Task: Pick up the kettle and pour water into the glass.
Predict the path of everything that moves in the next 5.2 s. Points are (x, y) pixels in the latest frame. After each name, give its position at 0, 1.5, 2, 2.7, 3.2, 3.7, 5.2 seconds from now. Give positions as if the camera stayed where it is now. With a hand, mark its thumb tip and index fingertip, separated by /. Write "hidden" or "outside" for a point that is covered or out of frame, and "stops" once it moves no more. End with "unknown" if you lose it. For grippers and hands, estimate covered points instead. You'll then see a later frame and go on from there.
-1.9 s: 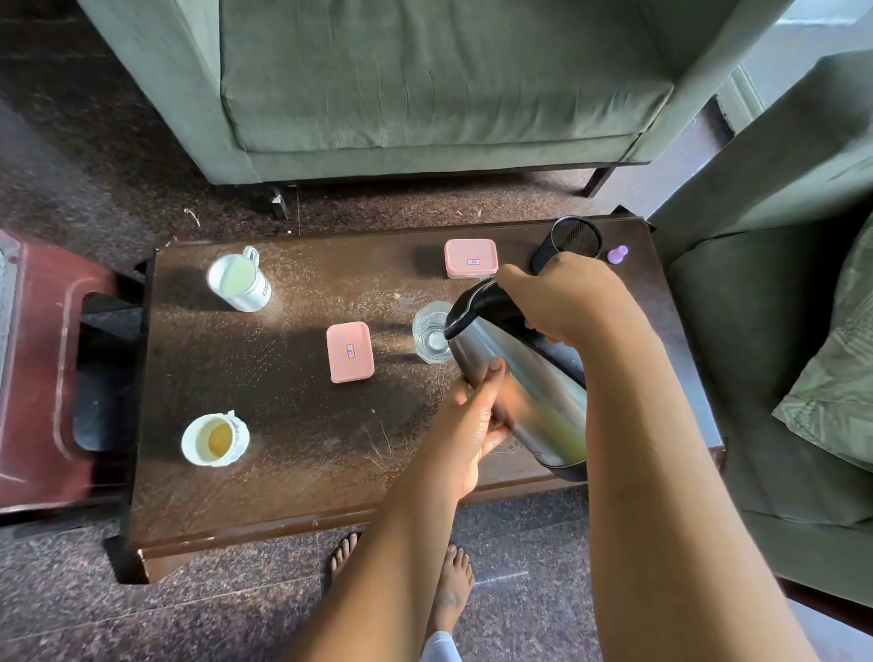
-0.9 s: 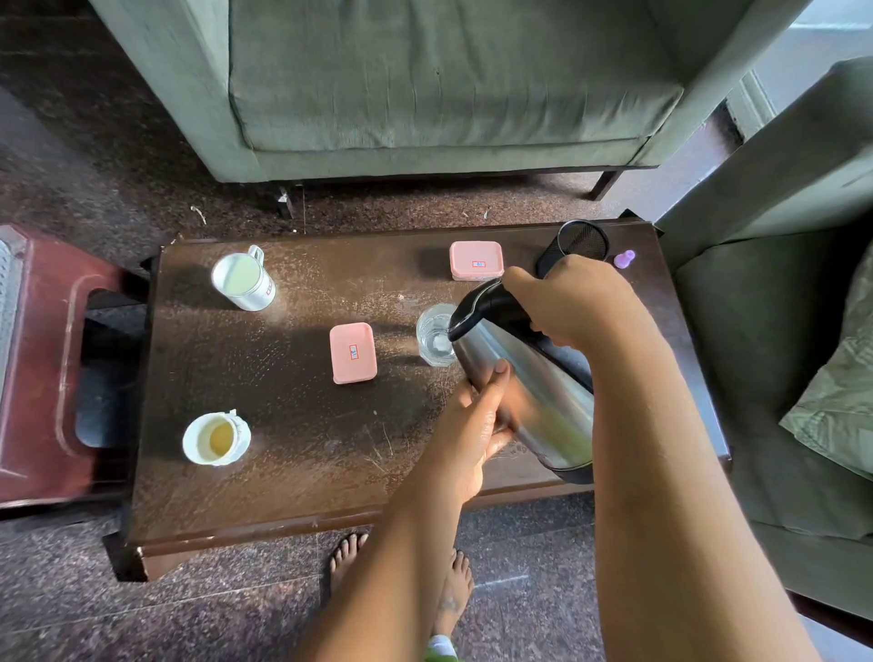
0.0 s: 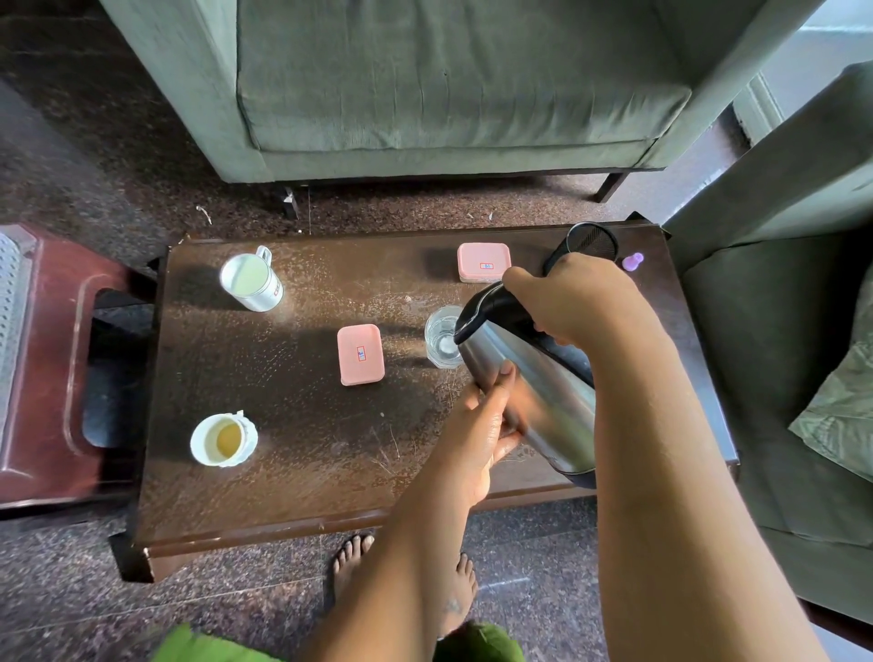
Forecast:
steel electric kettle with black handle: (535, 382) (533, 383) (531, 384) (532, 381) (534, 380) (532, 382) (549, 428)
left hand: (511, 366)/(514, 378) (510, 365)/(514, 378) (508, 368)/(517, 390) (508, 364)/(516, 378) (510, 363)/(519, 379) (507, 366)/(515, 385) (502, 354)/(492, 373)
right hand: (514, 266)/(535, 301) (506, 266)/(533, 299) (504, 269)/(533, 302) (505, 266)/(533, 300) (505, 270)/(536, 303) (504, 272)/(533, 306) (619, 344)/(620, 424)

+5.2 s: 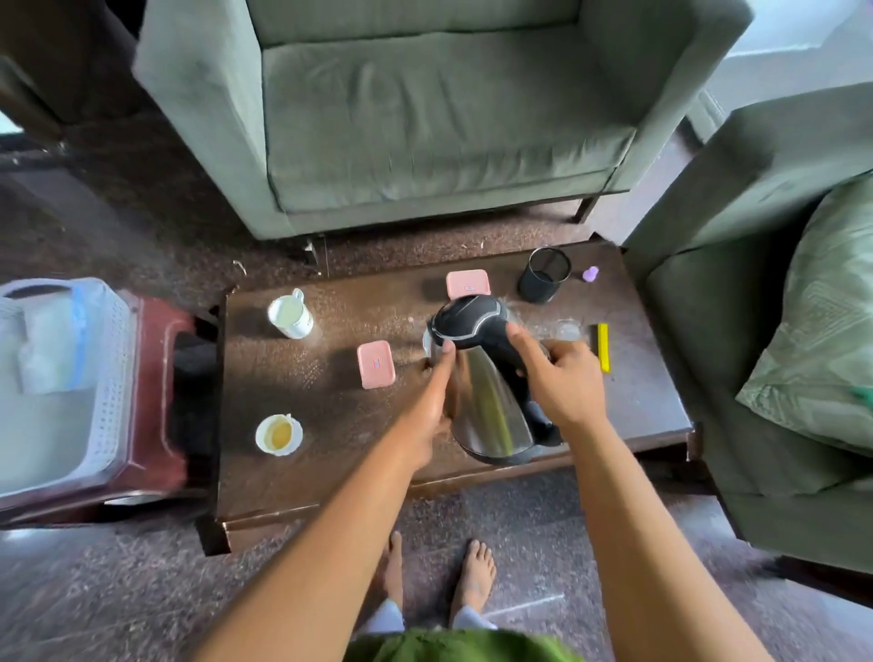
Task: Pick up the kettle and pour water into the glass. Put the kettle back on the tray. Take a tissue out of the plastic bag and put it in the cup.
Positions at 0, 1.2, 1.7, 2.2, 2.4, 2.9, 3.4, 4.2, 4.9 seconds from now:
steel electric kettle with black handle: (488, 382) outside outside outside outside outside stops
clear plastic bag with blue zip: (55, 341) (55, 341) (55, 341) (55, 341) (55, 341) (55, 341) (50, 316) (61, 319) outside
white paper tissue: (49, 341) (49, 341) (49, 341) (49, 341) (49, 341) (49, 341) (49, 341) (47, 314) hidden
left hand: (457, 340)/(458, 357) outside outside outside outside outside outside outside outside
right hand: (514, 325)/(536, 379) outside outside outside outside (6, 375)/(13, 352) (55, 355)/(68, 331) (82, 358)/(96, 352) outside

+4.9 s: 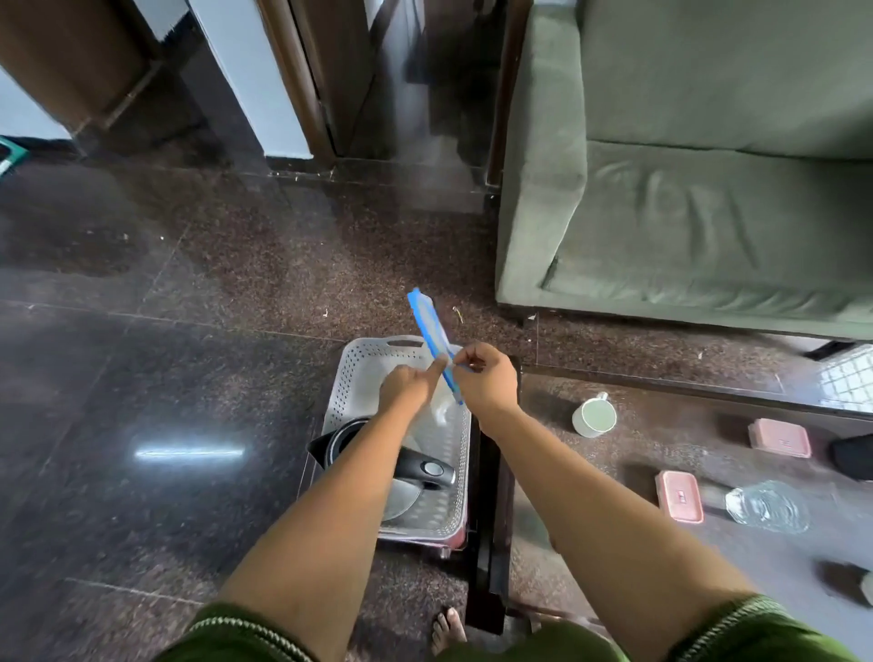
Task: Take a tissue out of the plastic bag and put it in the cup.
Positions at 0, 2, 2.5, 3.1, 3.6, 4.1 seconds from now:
clear plastic bag with blue zip: (435, 352) (526, 427) (548, 433) (444, 394) (446, 394) (397, 359)
white paper tissue: hidden (488, 385) (511, 385) (580, 370) (630, 355) (472, 348)
left hand: (444, 353)/(429, 389) (414, 356)/(441, 369) (413, 372)/(442, 352) (313, 373)/(353, 357) (368, 379)/(379, 366) (371, 336)/(404, 333)
right hand: (458, 368)/(452, 364) (583, 411)/(550, 408) (601, 416)/(572, 414) (631, 426)/(621, 382) (678, 373)/(646, 349) (491, 344)/(478, 338)

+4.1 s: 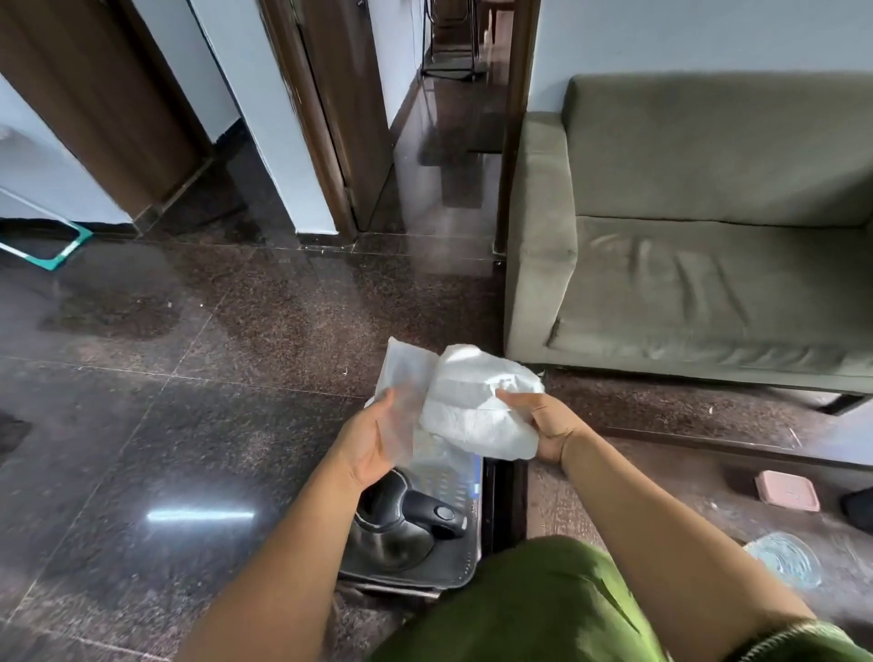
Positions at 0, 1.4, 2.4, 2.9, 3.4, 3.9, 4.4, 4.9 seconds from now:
clear plastic bag with blue zip: (413, 410) (439, 414) (416, 423) (423, 464) (433, 461) (433, 461) hidden hidden
white paper tissue: (479, 401) (418, 434) (425, 458) (416, 427) (431, 430) (528, 359) (755, 394) (782, 464)
left hand: (392, 391)/(419, 388) (408, 459)/(408, 444) (402, 471)/(409, 480) (397, 453)/(394, 447) (392, 443)/(393, 434) (512, 353)/(521, 354) (735, 357)/(742, 340) (784, 427)/(756, 409)
right hand: (491, 397)/(481, 392) (426, 435)/(424, 434) (427, 466)/(430, 467) (423, 432)/(425, 435) (435, 419)/(446, 422) (555, 364)/(551, 351) (811, 399)/(787, 387) (854, 472)/(842, 448)

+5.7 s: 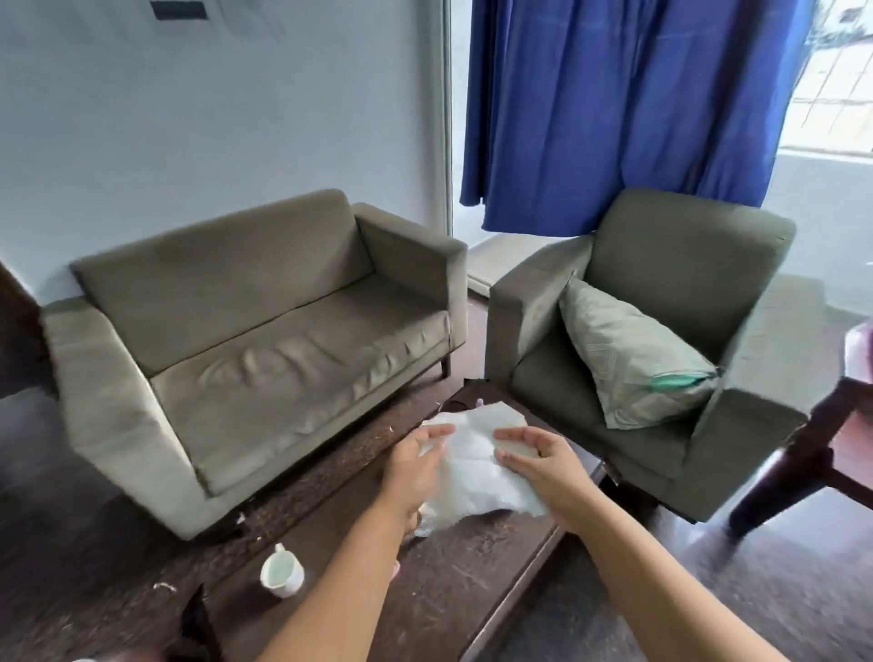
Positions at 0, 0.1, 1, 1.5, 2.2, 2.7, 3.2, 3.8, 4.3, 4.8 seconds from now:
white paper tissue: (476, 467) (508, 458) (486, 393) (453, 386) (444, 396) (442, 398) (454, 399) (450, 406) (449, 405) (442, 404)
left hand: (446, 448)/(452, 430) (492, 454)/(483, 429) (491, 391)/(458, 368) (455, 380)/(446, 374) (440, 408)/(440, 413) (445, 405)/(427, 392) (444, 403)/(444, 398) (437, 407)/(426, 388) (445, 410)/(426, 390) (438, 405)/(402, 397)
right hand: (490, 455)/(492, 440) (523, 455)/(522, 436) (496, 379)/(496, 380) (464, 393)/(463, 389) (463, 404)/(455, 394) (449, 404)/(456, 381) (460, 397)/(460, 375) (463, 403)/(454, 393) (462, 400)/(454, 386) (436, 400)/(434, 377)

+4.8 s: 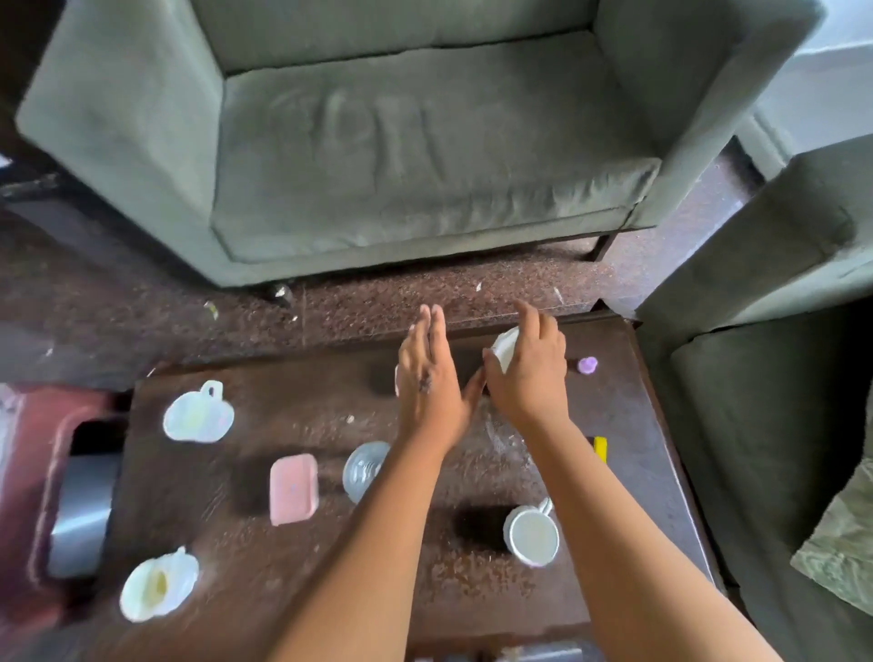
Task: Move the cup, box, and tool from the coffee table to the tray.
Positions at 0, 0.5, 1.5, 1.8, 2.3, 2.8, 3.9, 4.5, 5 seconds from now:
white cup of yellow drink: (158, 584) (158, 584) (134, 562) outside outside outside hidden hidden hidden
white mug of milk: (199, 415) (199, 415) (164, 429) outside outside outside outside hidden hidden
left hand: (484, 362)/(429, 308) (265, 507)/(221, 462) (138, 580)/(134, 534) outside outside outside outside (195, 544)/(235, 477) (518, 585)/(514, 514)
right hand: (490, 350)/(516, 302) (297, 492)/(310, 432) (177, 442)/(170, 404) (24, 457)/(26, 409) outside outside outside (280, 552)/(315, 527) (497, 558)/(582, 543)

